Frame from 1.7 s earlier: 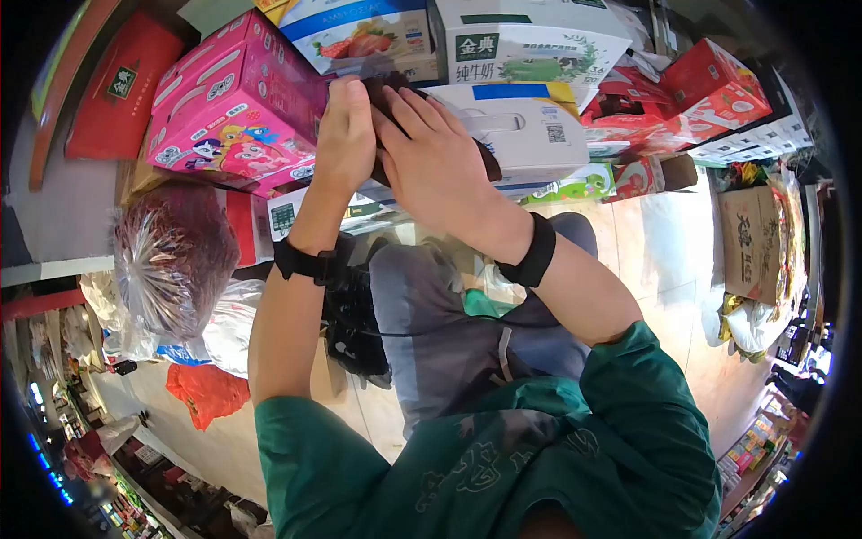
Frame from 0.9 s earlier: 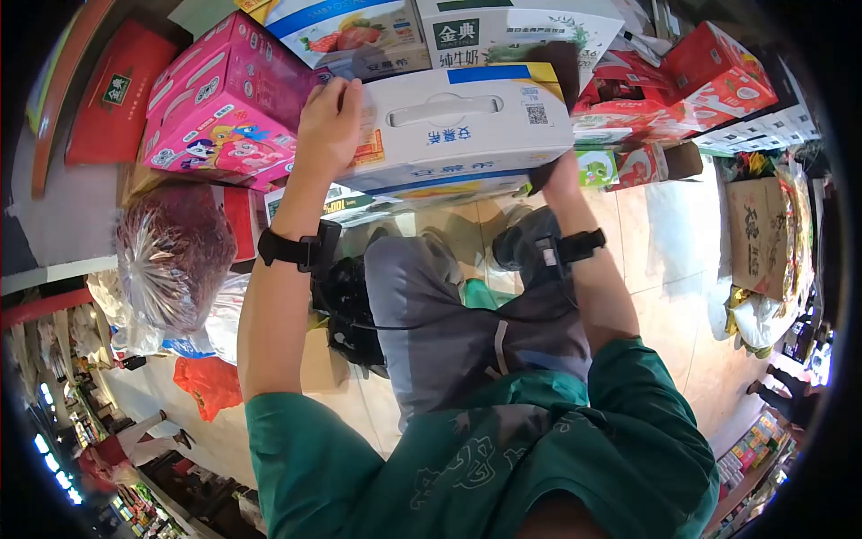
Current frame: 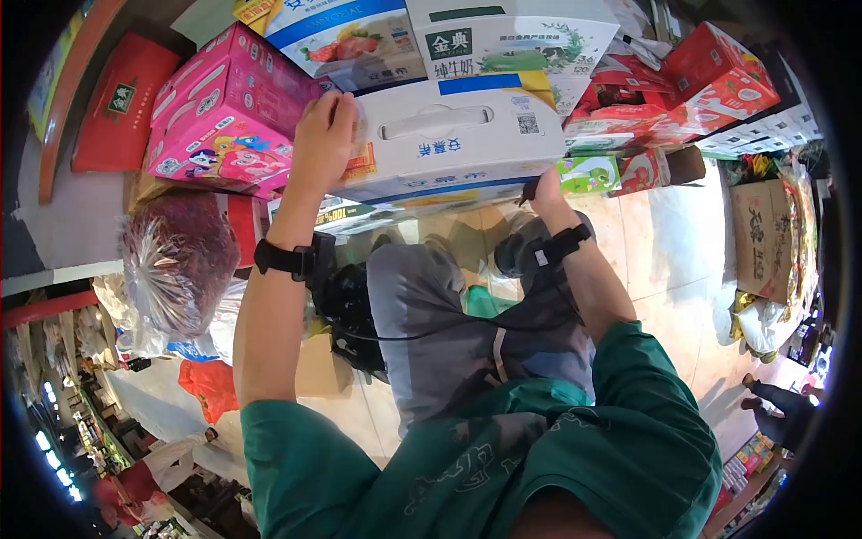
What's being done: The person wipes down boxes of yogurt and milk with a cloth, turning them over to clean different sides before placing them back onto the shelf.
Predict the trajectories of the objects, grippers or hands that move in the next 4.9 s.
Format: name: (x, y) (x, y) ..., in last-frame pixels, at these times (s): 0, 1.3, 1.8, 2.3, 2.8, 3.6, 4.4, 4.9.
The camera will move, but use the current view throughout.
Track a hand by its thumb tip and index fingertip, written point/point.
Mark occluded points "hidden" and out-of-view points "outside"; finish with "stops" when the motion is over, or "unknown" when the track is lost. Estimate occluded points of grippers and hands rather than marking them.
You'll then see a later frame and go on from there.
dark brown cloth: (531, 190) (403, 197) (458, 205) (466, 190) (388, 192) (470, 117) (434, 126) (340, 134)
white and blue yogurt box with yellow corner: (444, 140) (441, 137) (442, 140) (440, 131) (438, 133) (425, 143) (434, 155) (432, 147)
left hand: (352, 104)/(348, 105) (346, 106)/(346, 100) (343, 101)/(343, 99) (342, 88)/(344, 94) (335, 93)/(342, 101) (336, 108)/(333, 95) (458, 130)/(443, 84) (316, 125)/(324, 104)
right hand: (543, 141)/(522, 134) (409, 206)/(370, 206) (459, 201)/(448, 195) (486, 198)/(442, 188) (394, 208)/(359, 202) (509, 88)/(485, 56) (484, 87)/(493, 62) (482, 86)/(490, 70)

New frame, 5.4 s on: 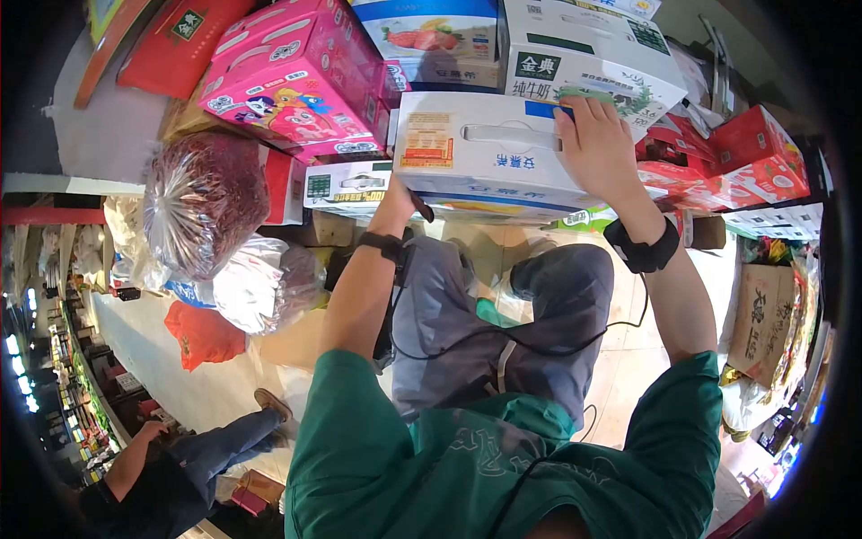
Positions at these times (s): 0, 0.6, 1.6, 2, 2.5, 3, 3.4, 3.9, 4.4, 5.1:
dark brown cloth: (420, 205) (388, 125) (474, 106) (419, 87) (411, 202) (475, 128) (515, 142) (605, 131) (540, 162) (510, 159)
white and blue yogurt box with yellow corner: (509, 151) (507, 152) (506, 158) (503, 152) (507, 151) (514, 161) (519, 166) (521, 159) (516, 193) (501, 193)
left hand: (415, 145)/(437, 153) (387, 110)/(420, 107) (493, 82)/(484, 94) (420, 82)/(440, 92) (415, 165)/(419, 152) (499, 114)/(499, 87) (535, 85)/(522, 42) (525, 206)/(536, 130) (519, 250)/(532, 176) (524, 258)/(524, 207)
right hand: (563, 117)/(571, 105) (564, 118)/(573, 108) (564, 121)/(572, 112) (563, 120)/(574, 112) (562, 116)/(572, 111) (562, 119)/(571, 110) (545, 166)/(546, 103) (611, 115)/(590, 103) (553, 161)/(531, 155) (510, 162)/(479, 153)

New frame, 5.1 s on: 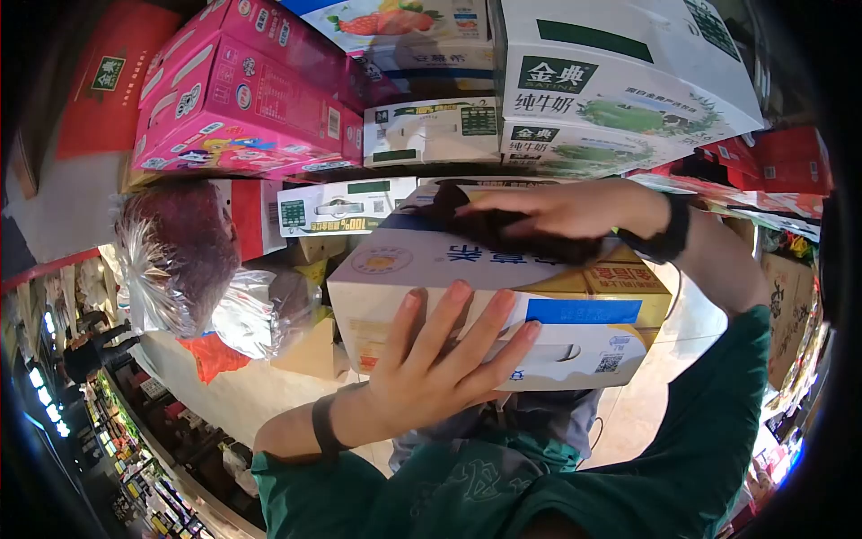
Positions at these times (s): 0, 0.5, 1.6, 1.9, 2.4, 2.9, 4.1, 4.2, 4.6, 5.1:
dark brown cloth: (509, 229) (533, 272) (686, 344) (684, 324) (643, 318) (534, 251) hidden hidden (449, 245) (474, 227)
white and blue yogurt box with yellow corner: (492, 296) (496, 313) (288, 275) (280, 221) (282, 226) (281, 226) (254, 228) (247, 231) (227, 237) (239, 239)
left hand: (516, 385)/(521, 329) (510, 385)/(509, 349) (149, 192)/(153, 268) (203, 186)/(196, 226) (212, 204)/(213, 231) (217, 212)/(217, 220) (233, 222)/(223, 245) (233, 221)/(224, 245) (229, 223)/(225, 243) (228, 229)/(220, 253)
right hand: (509, 237)/(465, 217) (562, 218)/(533, 198) (678, 254)/(665, 232) (680, 244)/(667, 224) (641, 244)/(632, 226) (538, 223)/(532, 199) (402, 133)/(415, 126) (402, 129)/(415, 122) (388, 125)/(406, 114) (392, 130)/(408, 123)

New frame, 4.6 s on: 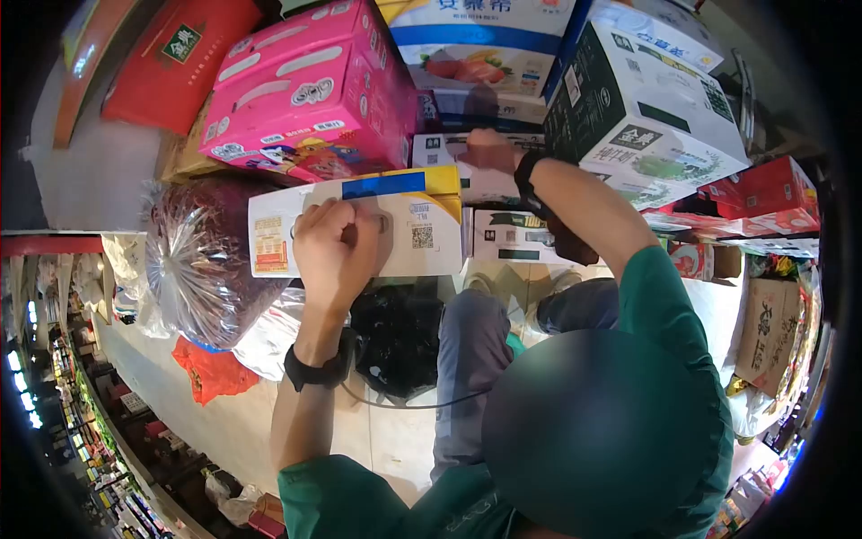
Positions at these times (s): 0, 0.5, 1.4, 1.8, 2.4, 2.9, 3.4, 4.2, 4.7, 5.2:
dark brown cloth: (572, 243) (583, 233) (599, 218) (549, 203) (461, 140) (536, 153) (529, 173) (519, 153) (506, 151) (478, 139)
white and blue yogurt box with yellow corner: (358, 226) (371, 230) (393, 227) (396, 228) (388, 238) (397, 240) stops
left hand: (364, 213)/(354, 233) (360, 219)/(348, 241) (356, 215)/(345, 234) (356, 215)/(343, 237) (338, 239)/(330, 262) (342, 226)/(330, 254) (342, 223)/(332, 249) (345, 231)/(334, 253) (344, 223)/(334, 251) (340, 224)/(332, 250)
right hand: (460, 160)/(473, 153) (458, 165)/(470, 161) (557, 252)/(548, 229) (545, 236)/(531, 214) (429, 177)/(426, 152) (505, 172)/(517, 145) (494, 178)/(499, 178) (497, 165)/(505, 148) (489, 161)/(494, 146) (457, 164)/(458, 144)

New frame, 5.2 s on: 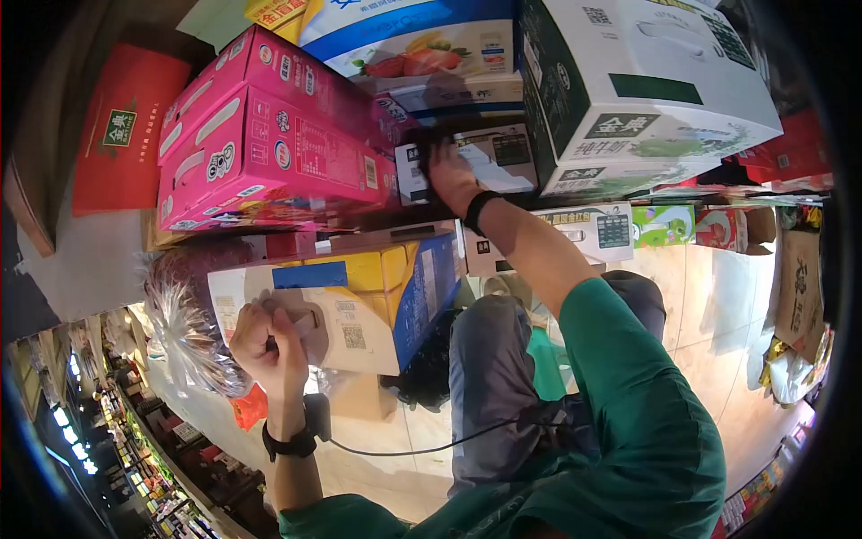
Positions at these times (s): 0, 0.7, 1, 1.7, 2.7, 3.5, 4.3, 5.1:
dark brown cloth: (431, 152) (503, 188) (564, 267) (584, 244) (584, 242) (584, 243) (667, 240) (597, 222)
white and blue yogurt box with yellow corner: (339, 303) (342, 288) (347, 289) (444, 243) (424, 123) (437, 135) (433, 152) (433, 152)
left hand: (275, 307)/(276, 334) (293, 297)/(288, 325) (277, 293)/(280, 326) (238, 220)/(238, 334) (386, 28)/(365, 63) (450, 82)/(423, 58) (491, 263)/(475, 215) (488, 271)/(471, 213)
right hand: (437, 168)/(434, 144) (501, 206)/(501, 191) (572, 258)/(575, 236) (589, 251)/(600, 223) (588, 254)/(600, 221) (587, 253)/(599, 221) (672, 235)/(677, 219) (585, 224)/(605, 196)

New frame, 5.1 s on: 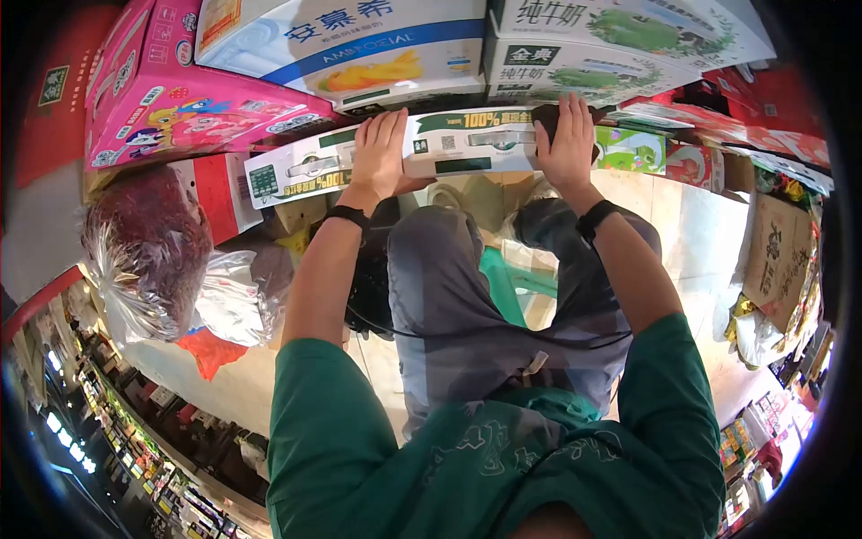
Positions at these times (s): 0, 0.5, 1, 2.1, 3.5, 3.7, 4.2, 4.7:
dark brown cloth: (555, 124) (437, 134) (520, 124) (432, 134) (567, 118) stops
left hand: (428, 175)/(405, 108) (404, 143)/(390, 106) (427, 175)/(398, 108) (424, 164)/(401, 109) (427, 173)/(409, 109) (427, 174)/(409, 110) (426, 174)/(410, 109) (516, 151)/(513, 125)
right hand: (540, 125)/(564, 97) (395, 146)/(397, 108) (518, 135)/(529, 99) (419, 149)/(425, 106) (561, 123)/(571, 98) stops

